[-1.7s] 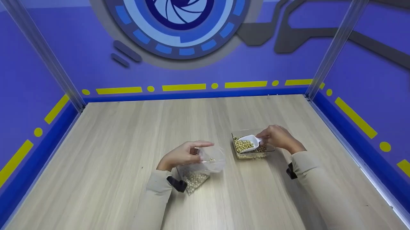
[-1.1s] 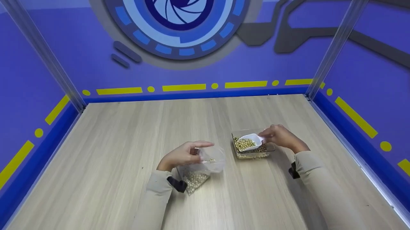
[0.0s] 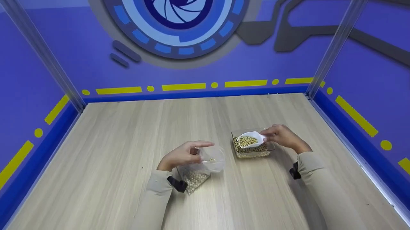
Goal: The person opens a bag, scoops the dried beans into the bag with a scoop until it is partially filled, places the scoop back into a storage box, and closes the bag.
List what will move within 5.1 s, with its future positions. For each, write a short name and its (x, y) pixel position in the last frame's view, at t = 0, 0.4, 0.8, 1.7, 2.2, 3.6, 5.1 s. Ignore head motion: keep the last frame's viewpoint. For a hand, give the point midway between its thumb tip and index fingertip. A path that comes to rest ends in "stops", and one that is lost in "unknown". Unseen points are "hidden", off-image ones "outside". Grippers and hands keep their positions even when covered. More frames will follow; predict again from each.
white plastic scoop: (250, 139) (251, 138) (251, 137) (245, 136) (234, 140) (227, 146) (226, 146)
right hand: (263, 139) (264, 139) (263, 138) (257, 136) (247, 139) (240, 143) (239, 142)

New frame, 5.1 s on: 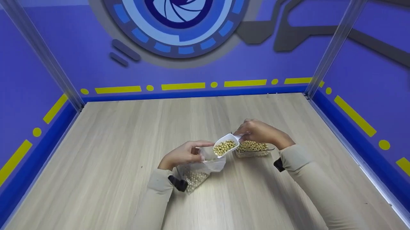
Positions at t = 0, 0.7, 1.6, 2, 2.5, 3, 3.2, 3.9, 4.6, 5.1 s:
white plastic scoop: (226, 145) (226, 145) (226, 145) (226, 145) (226, 145) (229, 143) (231, 141) (251, 133) (263, 131) (264, 131)
right hand: (239, 141) (239, 141) (239, 141) (239, 141) (238, 140) (241, 138) (244, 137) (263, 129) (275, 128) (274, 129)

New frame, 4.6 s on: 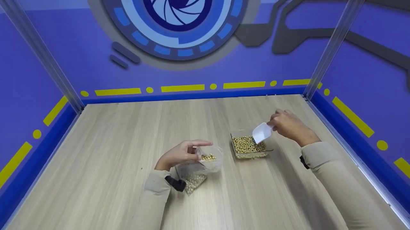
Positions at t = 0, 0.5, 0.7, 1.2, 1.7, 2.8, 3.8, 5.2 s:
white plastic scoop: (262, 132) (263, 132) (262, 132) (259, 136) (257, 138) (248, 141) (246, 144) (249, 141)
right hand: (273, 129) (273, 130) (271, 131) (268, 133) (268, 136) (259, 140) (258, 142) (261, 140)

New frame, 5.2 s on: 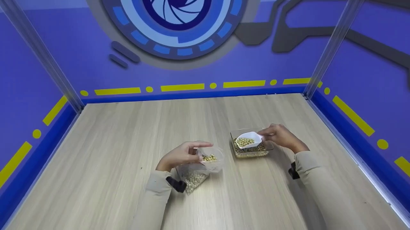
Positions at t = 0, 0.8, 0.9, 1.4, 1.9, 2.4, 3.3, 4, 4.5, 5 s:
white plastic scoop: (249, 140) (249, 136) (248, 135) (239, 137) (229, 142) (224, 147) stops
right hand: (261, 139) (261, 136) (259, 135) (252, 135) (242, 139) (237, 144) stops

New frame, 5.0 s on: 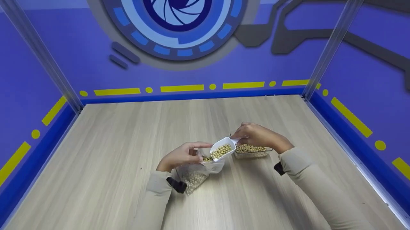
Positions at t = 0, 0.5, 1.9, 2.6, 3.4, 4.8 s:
white plastic scoop: (223, 148) (223, 148) (229, 143) (250, 133) (262, 135) (258, 143)
right hand: (237, 145) (236, 145) (242, 139) (262, 129) (271, 130) (269, 140)

